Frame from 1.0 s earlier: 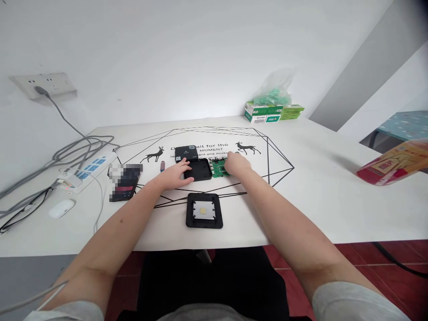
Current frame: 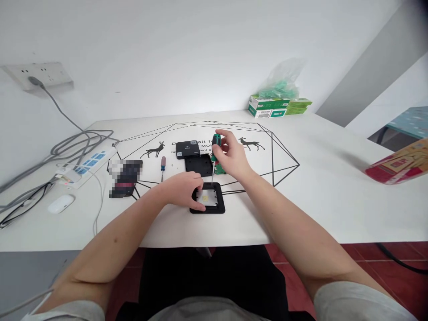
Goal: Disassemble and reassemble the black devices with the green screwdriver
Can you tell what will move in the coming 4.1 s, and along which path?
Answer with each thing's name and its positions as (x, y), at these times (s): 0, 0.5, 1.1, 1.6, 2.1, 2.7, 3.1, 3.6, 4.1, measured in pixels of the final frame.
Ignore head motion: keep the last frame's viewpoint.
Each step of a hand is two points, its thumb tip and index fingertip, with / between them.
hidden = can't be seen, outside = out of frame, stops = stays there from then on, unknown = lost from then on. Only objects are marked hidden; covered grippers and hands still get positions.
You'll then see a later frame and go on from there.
green-handled screwdriver: (215, 152) (202, 160) (200, 161) (198, 164) (201, 164) (205, 162) (201, 164) stops
left hand: (204, 210)/(196, 195) (206, 205)/(205, 180) (203, 204)/(207, 173) stops
right hand: (214, 146)/(213, 132) (198, 162)/(197, 146) (196, 164)/(193, 148) (198, 165)/(190, 153) (210, 157)/(199, 153) (205, 156)/(198, 146) (211, 154)/(194, 152) (198, 161)/(205, 152) (212, 153)/(197, 151)

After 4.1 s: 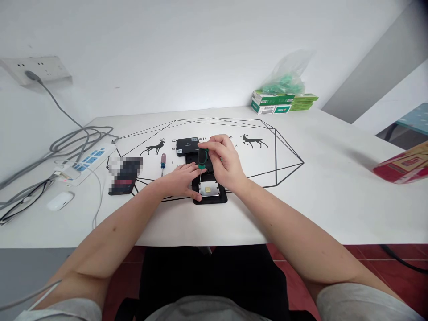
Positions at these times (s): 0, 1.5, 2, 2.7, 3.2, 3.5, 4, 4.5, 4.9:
green-handled screwdriver: (203, 161) (203, 160) (201, 160) (209, 150) (209, 149) (209, 150) (202, 166) (202, 170) (199, 172)
left hand: (204, 200)/(207, 171) (203, 200)/(207, 172) (203, 200)/(207, 171) (198, 176)/(196, 177) (176, 158)/(179, 162) (173, 156)/(176, 160) (201, 203)/(207, 180) (202, 199)/(205, 180) (201, 199)/(206, 181)
right hand: (213, 149)/(197, 148) (197, 160)/(202, 146) (211, 156)/(196, 146) (208, 149)/(212, 135) (208, 149)/(211, 137) (208, 150)/(210, 138) (200, 164)/(199, 153) (193, 170)/(200, 160) (201, 160)/(192, 161)

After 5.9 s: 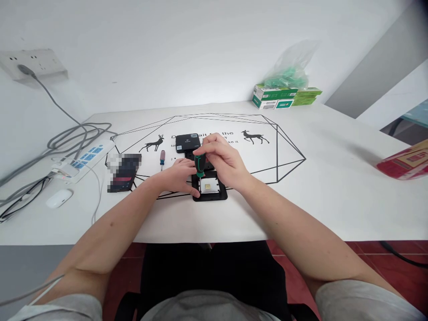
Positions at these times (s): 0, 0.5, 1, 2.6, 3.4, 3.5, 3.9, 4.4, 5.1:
green-handled screwdriver: (200, 166) (202, 165) (200, 166) (201, 165) (200, 163) (200, 163) (210, 149) (215, 145) (219, 149)
right hand: (208, 152)/(194, 156) (198, 161)/(200, 151) (204, 155)/(198, 154) (210, 151)/(196, 153) (197, 162)/(191, 150) (195, 163)/(191, 151) (204, 147)/(209, 133) (210, 141)/(217, 130) (214, 145)/(217, 135)

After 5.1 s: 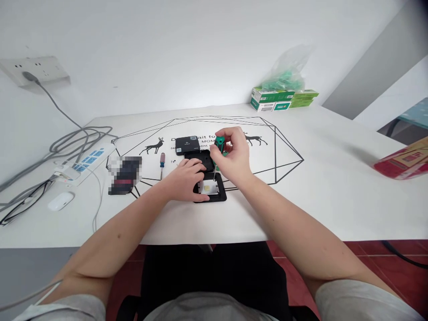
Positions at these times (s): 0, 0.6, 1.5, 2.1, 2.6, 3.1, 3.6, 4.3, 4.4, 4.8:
green-handled screwdriver: (218, 152) (212, 157) (211, 161) (210, 162) (210, 160) (213, 160) (212, 161) (214, 159) (214, 158) (210, 160)
left hand: (207, 197)/(199, 187) (201, 197)/(194, 188) (202, 198)/(195, 186) (202, 199)/(197, 184) (202, 200)/(206, 170) stops
right hand: (213, 147)/(216, 137) (209, 155)/(209, 145) (213, 143)/(209, 147) (209, 152)/(206, 146) (214, 144)/(209, 149) (209, 152)/(213, 145) (217, 150)/(208, 149) (206, 152)/(218, 144) (207, 149)/(214, 144) (212, 148)/(203, 146)

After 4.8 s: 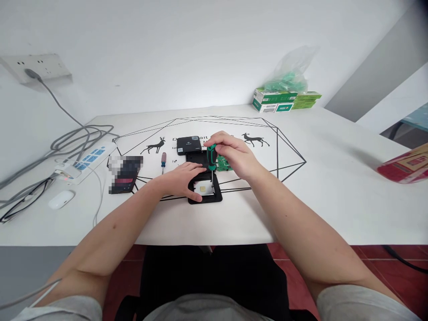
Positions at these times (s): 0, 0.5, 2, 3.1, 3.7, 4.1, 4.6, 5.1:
green-handled screwdriver: (212, 160) (213, 159) (224, 140) (255, 164) (256, 157) stops
silver metal plate with yellow pad: (204, 187) (204, 187) (204, 187) (204, 187) (202, 187) (213, 177) (226, 180) (228, 184)
left hand: (201, 201)/(206, 170) (202, 200)/(207, 170) (188, 162)/(189, 166) (192, 170)/(192, 163) (192, 175)/(189, 173) stops
right hand: (214, 148)/(205, 146) (207, 152)/(214, 144) (224, 130)/(234, 124) (247, 154)/(247, 150) (207, 197)/(204, 189) (219, 185)/(219, 180) (233, 187)/(226, 180) (232, 172)/(228, 173)

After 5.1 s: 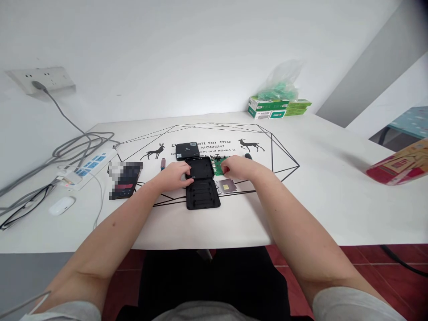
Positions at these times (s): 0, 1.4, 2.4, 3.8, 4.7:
green circuit board: (221, 166) (199, 160) (195, 166) (198, 167) (199, 168)
left hand: (192, 179)/(188, 179) (194, 176)/(189, 158) (193, 178)/(189, 158) (193, 178)/(191, 163) (193, 179)/(190, 164)
right hand: (230, 176)/(226, 178) (207, 164)/(207, 168) (199, 172)/(195, 175) (203, 175)/(208, 170) (206, 176)/(212, 179)

